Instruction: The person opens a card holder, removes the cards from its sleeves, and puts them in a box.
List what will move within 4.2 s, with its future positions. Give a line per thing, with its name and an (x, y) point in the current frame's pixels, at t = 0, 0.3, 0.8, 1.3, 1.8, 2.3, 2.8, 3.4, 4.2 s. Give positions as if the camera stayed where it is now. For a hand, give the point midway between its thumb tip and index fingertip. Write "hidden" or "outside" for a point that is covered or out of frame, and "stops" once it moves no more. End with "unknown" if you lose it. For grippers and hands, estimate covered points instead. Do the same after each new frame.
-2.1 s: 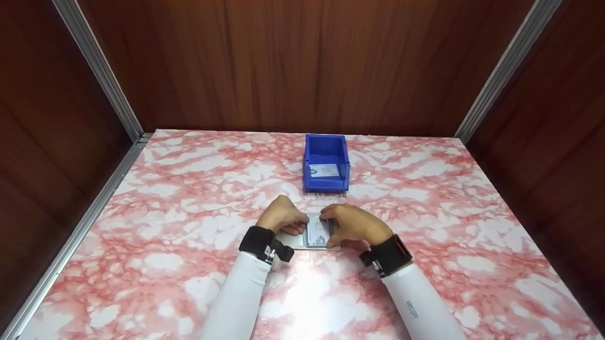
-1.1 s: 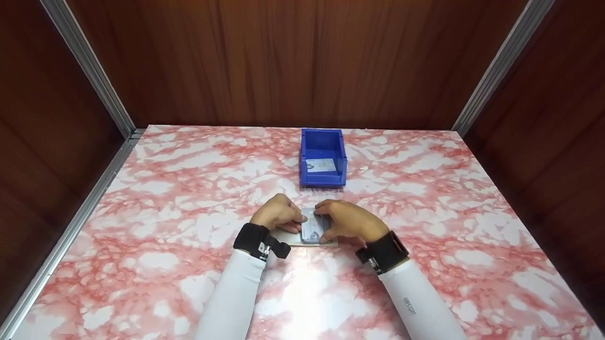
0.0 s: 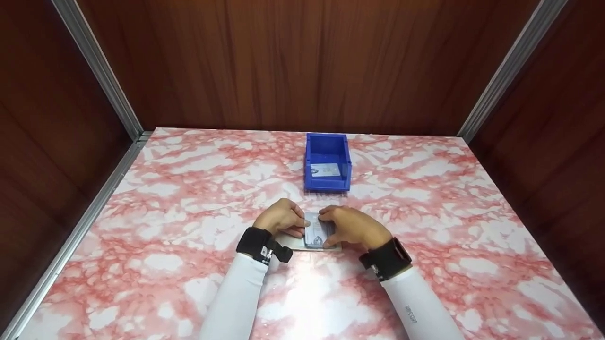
pale blue printed card: (317, 230) (317, 229) (315, 230) (314, 229) (310, 229) (308, 229) (308, 229) (304, 228) (290, 214)
left hand: (312, 220) (311, 220) (310, 220) (310, 221) (305, 219) (306, 218) (307, 220) (306, 222) (295, 208)

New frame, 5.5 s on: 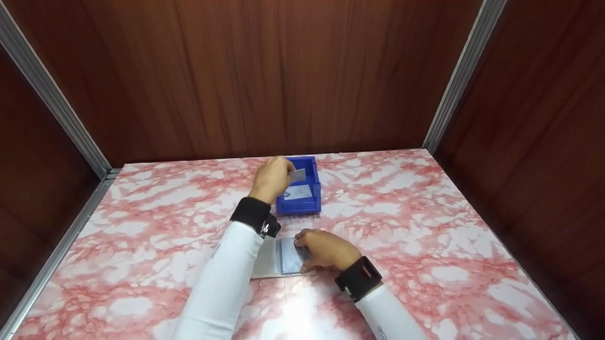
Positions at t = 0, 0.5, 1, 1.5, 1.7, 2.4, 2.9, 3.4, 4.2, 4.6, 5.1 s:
card holder with clear sleeves: (280, 258) (280, 258) (282, 257) (281, 257) (279, 258) (277, 258) (279, 258) (277, 259) (278, 258) (278, 258) (266, 260)
pale blue printed card: (296, 176) (302, 182) (305, 192) (299, 193) stops
left hand: (295, 171) (301, 169) (306, 178) (303, 178) (301, 178) (273, 250) (270, 251) (269, 252) (266, 249) (260, 245) (255, 240)
right hand: (303, 259) (304, 259) (304, 259) (305, 260) (303, 258) (302, 254) (301, 253) (297, 250) (301, 236) (297, 234) (272, 260)

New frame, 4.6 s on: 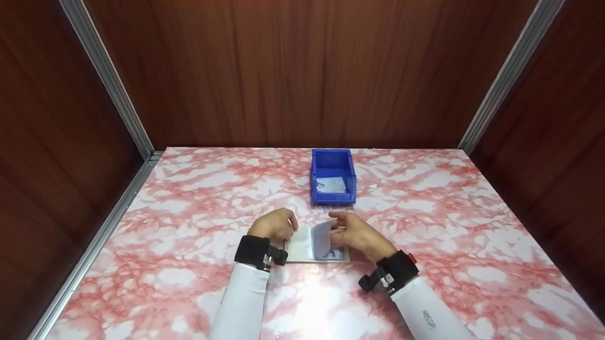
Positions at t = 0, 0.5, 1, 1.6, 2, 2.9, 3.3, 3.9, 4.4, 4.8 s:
pale blue printed card: (332, 252) (332, 252) (332, 252) (332, 252) (332, 252) (324, 242) stops
left hand: (296, 231) (292, 226) (294, 222) (318, 230) stops
right hand: (332, 223) (308, 245) (319, 242) (340, 237) (339, 242) (333, 242) stops

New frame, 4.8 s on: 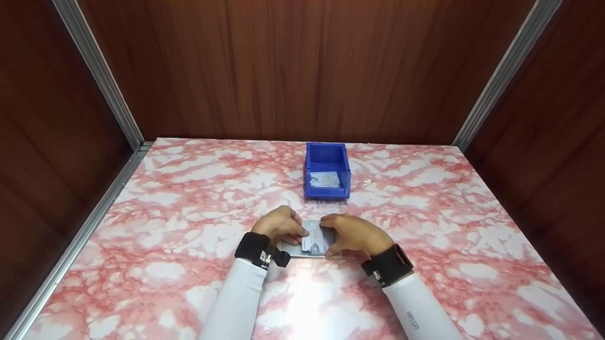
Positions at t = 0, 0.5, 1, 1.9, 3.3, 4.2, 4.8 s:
pale blue printed card: (314, 237) (313, 236) (309, 236) (307, 236) (286, 219) (333, 152) (332, 171)
left hand: (309, 229) (310, 226) (305, 227) (306, 227) (292, 213) (335, 145) (335, 155)

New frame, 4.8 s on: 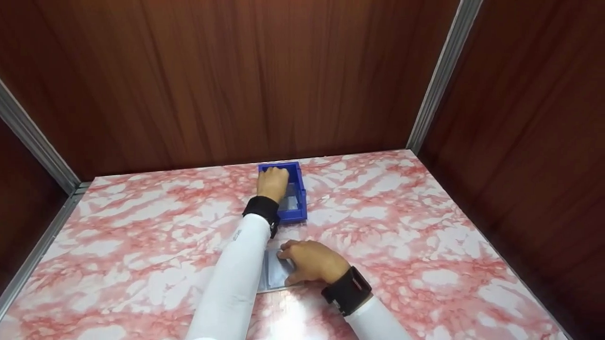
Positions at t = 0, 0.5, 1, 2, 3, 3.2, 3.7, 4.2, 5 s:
card holder with clear sleeves: (268, 270) (267, 271) (265, 271) (264, 271) (264, 270) (264, 271) (263, 270) (264, 272) (251, 276)
left hand: (289, 175) (282, 162) (266, 199) (263, 264) (261, 264) (258, 260) (248, 266) (241, 253) (243, 253)
right hand: (287, 269) (286, 269) (287, 268) (290, 263) (289, 251) (293, 251) (293, 253) (269, 258) (257, 274)

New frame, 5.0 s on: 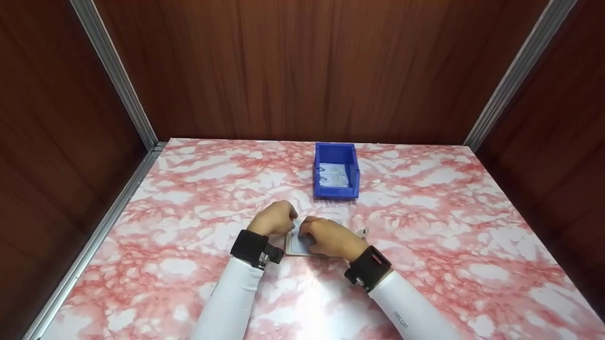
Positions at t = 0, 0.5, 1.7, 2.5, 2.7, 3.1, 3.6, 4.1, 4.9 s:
card holder with clear sleeves: (304, 240) (317, 238) stops
left hand: (298, 219) (315, 209) (321, 226) stops
right hand: (310, 239) (342, 228) (340, 238) (339, 237) (338, 237) (338, 236) (338, 236) (332, 237) (333, 238)

